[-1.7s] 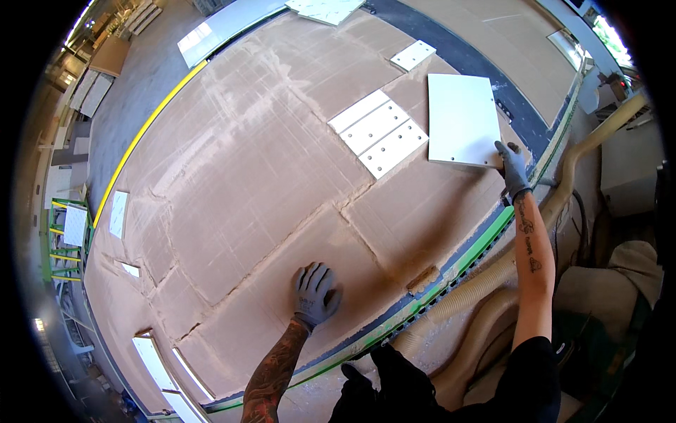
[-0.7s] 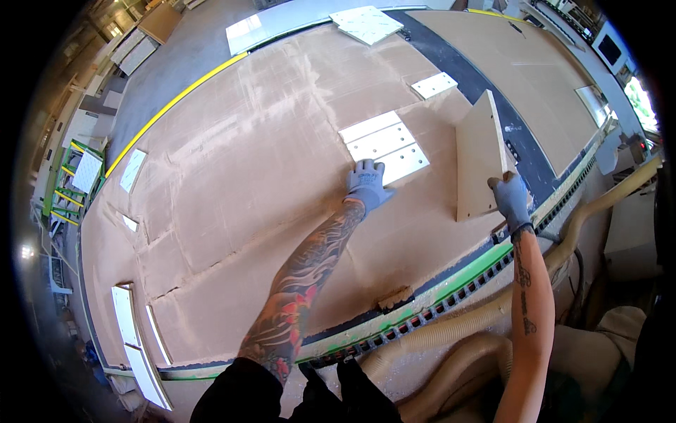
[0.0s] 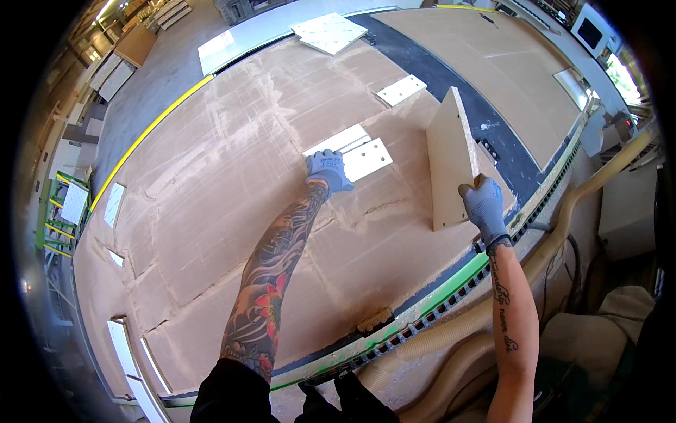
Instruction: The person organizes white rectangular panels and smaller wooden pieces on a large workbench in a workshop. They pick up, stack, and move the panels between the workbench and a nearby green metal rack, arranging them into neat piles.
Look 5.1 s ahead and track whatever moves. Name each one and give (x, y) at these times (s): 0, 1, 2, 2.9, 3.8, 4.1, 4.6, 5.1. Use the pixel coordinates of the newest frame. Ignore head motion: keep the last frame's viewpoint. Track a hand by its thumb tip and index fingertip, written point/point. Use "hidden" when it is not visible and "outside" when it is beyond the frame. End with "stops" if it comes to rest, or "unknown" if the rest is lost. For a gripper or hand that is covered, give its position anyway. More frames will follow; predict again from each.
white rectangular panel: (452, 159) (452, 160) (371, 247) (182, 371) (121, 352) (125, 350) (126, 362) (126, 370)
pair of white drilled strips: (357, 162) (371, 171) (192, 341) (153, 383) (153, 412) (159, 408) (158, 414) (159, 422)
stack of long white panels: (135, 375) (135, 375) (135, 375) (135, 375) (135, 375) (149, 385) (150, 393) (151, 398)
left hand: (349, 187)/(336, 156) (367, 190)/(359, 163) (193, 359)/(188, 348) (152, 387)/(155, 383) outside (164, 422)/(169, 417) outside outside
right hand: (463, 187)/(471, 189) (465, 185)/(471, 185) (382, 281)/(389, 267) (207, 397)/(208, 387) (133, 368)/(140, 366) (138, 369)/(151, 369) (140, 380)/(151, 380) (129, 367)/(137, 365)

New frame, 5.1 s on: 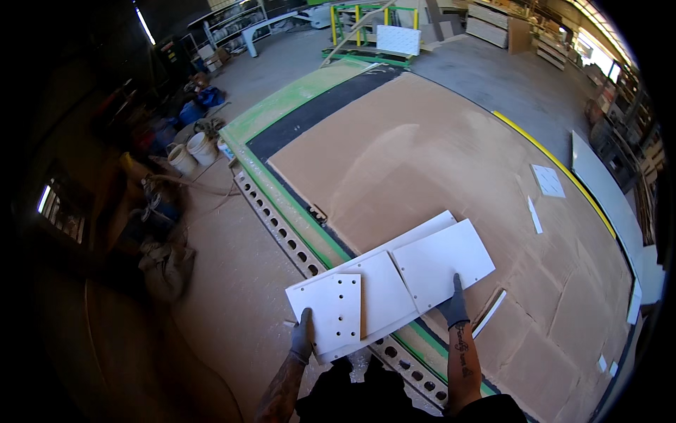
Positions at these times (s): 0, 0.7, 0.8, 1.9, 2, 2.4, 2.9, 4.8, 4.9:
white rectangular panel: (443, 264) (392, 274) (359, 278) (195, 118) (194, 115) (195, 104) (203, 80) (329, 24) (332, 24)
pair of white drilled strips: (342, 311) (268, 304) (236, 300) (160, 136) (162, 130) (171, 108) (187, 77) (314, 18) (317, 18)
stack of long white panels: (382, 291) (325, 290) (298, 287) (181, 135) (181, 129) (184, 110) (196, 81) (320, 20) (323, 20)
left hand: (308, 311)/(312, 314) (243, 300)/(252, 310) (216, 295)/(227, 306) (156, 140)/(161, 148) (157, 132)/(162, 140) (168, 109)/(171, 113) (189, 81)/(191, 84) (314, 25)/(315, 26) (317, 25)/(318, 27)
right hand: (458, 276)/(445, 274) (411, 293)/(398, 283) (373, 298)/(361, 287) (190, 124)/(200, 128) (190, 121)/(200, 124) (191, 109)/(200, 112) (197, 85)/(202, 87) (324, 23)/(327, 26) (326, 23)/(329, 26)

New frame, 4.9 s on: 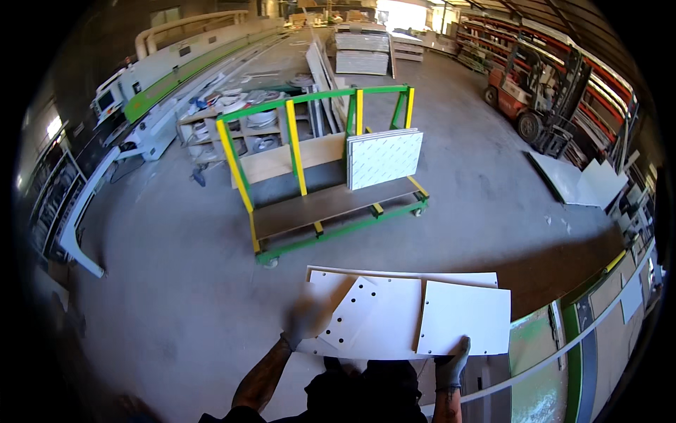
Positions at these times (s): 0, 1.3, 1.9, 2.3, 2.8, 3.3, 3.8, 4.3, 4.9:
white rectangular panel: (465, 318) (415, 179) (407, 185) (407, 184) (407, 184) hidden hidden hidden hidden
pair of white drilled strips: (351, 312) (372, 180) (370, 189) (370, 186) (370, 186) hidden hidden hidden hidden
stack of long white panels: (396, 313) (387, 172) (383, 181) (386, 177) (386, 177) hidden hidden hidden hidden
left hand: (319, 308)/(315, 304) (358, 193)/(355, 196) (356, 202)/(351, 209) (366, 192)/(364, 197) (450, 172)/(448, 174) (513, 177)/(510, 178) (572, 193)/(571, 195) (574, 202)/(572, 203) (611, 220)/(610, 221)
right hand: (469, 339)/(456, 330) (421, 185)/(417, 188) (413, 190)/(408, 194) (422, 196)/(419, 203) (511, 231)/(509, 233) (539, 231)/(537, 235) (555, 225)/(553, 227) (600, 241)/(599, 245) (594, 239)/(592, 242)

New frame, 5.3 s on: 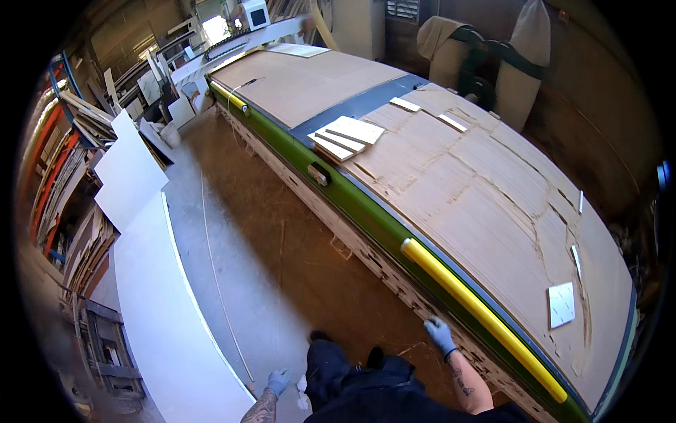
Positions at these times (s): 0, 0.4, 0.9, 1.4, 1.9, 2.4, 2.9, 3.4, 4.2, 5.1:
small white four-hole strip: (405, 104) (405, 104) (405, 104) (405, 104) (417, 111) (406, 113) (377, 137) (373, 140) (345, 152) (338, 144)
stack of white printed panels: (348, 136) (348, 136) (348, 136) (348, 136) (348, 136) (348, 136) (359, 142) (363, 137) (369, 213) (272, 286)
small white four-hole strip: hidden hidden hidden hidden hidden hidden hidden (334, 142) (347, 159) (337, 144)
left hand: (288, 370)/(285, 369) (273, 267)/(273, 271) (303, 144)/(304, 143) (379, 109)/(383, 107) (407, 107)/(412, 103) (397, 113)/(399, 111) (372, 131)/(373, 137) (367, 134)/(369, 141) (339, 144)/(340, 147) (328, 144)/(330, 137)
right hand: (424, 323)/(427, 319) (398, 265)/(401, 263) (362, 189)/(368, 189) (373, 169)/(382, 167) (371, 175)/(381, 174) (373, 178)/(383, 177) (352, 165)/(349, 174) (362, 143)/(373, 159) (363, 268)/(372, 271) (254, 329)/(260, 339)

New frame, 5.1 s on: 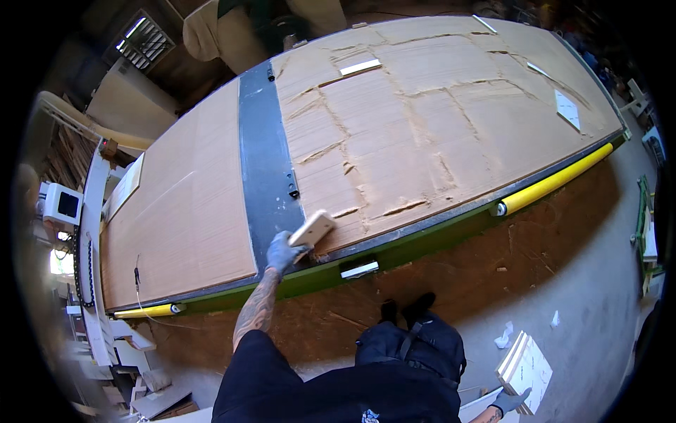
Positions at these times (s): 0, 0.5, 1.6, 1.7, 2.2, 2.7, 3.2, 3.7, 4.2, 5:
small white four-hole strip: (311, 232) (280, 241) (562, 210) (579, 198) (624, 182) (629, 172) (648, 179) (646, 199) (644, 208) (645, 208)
stack of white printed panels: (526, 372) (535, 386) (613, 335) (616, 329) (633, 286) (654, 245) (656, 230) (653, 217) (646, 219) (646, 224)
small white four-hole strip: (317, 235) (283, 245) hidden hidden hidden hidden hidden hidden hidden hidden
left hand: (308, 247)/(294, 239) (282, 252)/(269, 249) (560, 212)/(553, 216) (578, 200)/(571, 202) (623, 184)/(620, 182) (628, 174)/(626, 172) (648, 180)/(646, 177) (647, 199)/(645, 197) (644, 208)/(643, 208) (643, 214)/(642, 214)
right hand: (533, 387)/(529, 383) (533, 404)/(530, 398) (608, 350)/(606, 346) (613, 342)/(607, 342) (632, 295)/(628, 294) (655, 253)/(652, 254) (656, 235)/(654, 237) (654, 218)/(652, 221) (647, 219)/(645, 221) (645, 225)/(644, 230)

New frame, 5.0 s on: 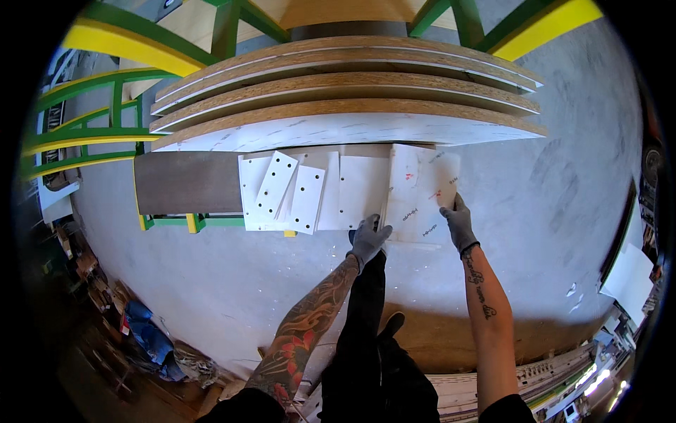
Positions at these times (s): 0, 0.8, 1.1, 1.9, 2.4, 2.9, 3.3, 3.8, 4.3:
stack of white printed panels: (423, 196) (453, 221) hidden hidden hidden hidden hidden hidden hidden
small square white panel: outside outside outside outside outside outside outside (510, 422) outside
left hand: (387, 227)/(374, 217) (410, 294)/(412, 285) (555, 286)/(553, 279) (580, 352)/(580, 350) (566, 353)/(566, 349) (567, 367)/(567, 364) (559, 383)/(559, 379) (558, 380)/(559, 378) (565, 372)/(565, 368)
right hand: (441, 207)/(448, 191) (493, 388)/(492, 383) (508, 388)/(504, 383) (518, 367)/(513, 368) (515, 409)/(513, 408) (513, 420)/(508, 421) outside outside/(504, 422) outside

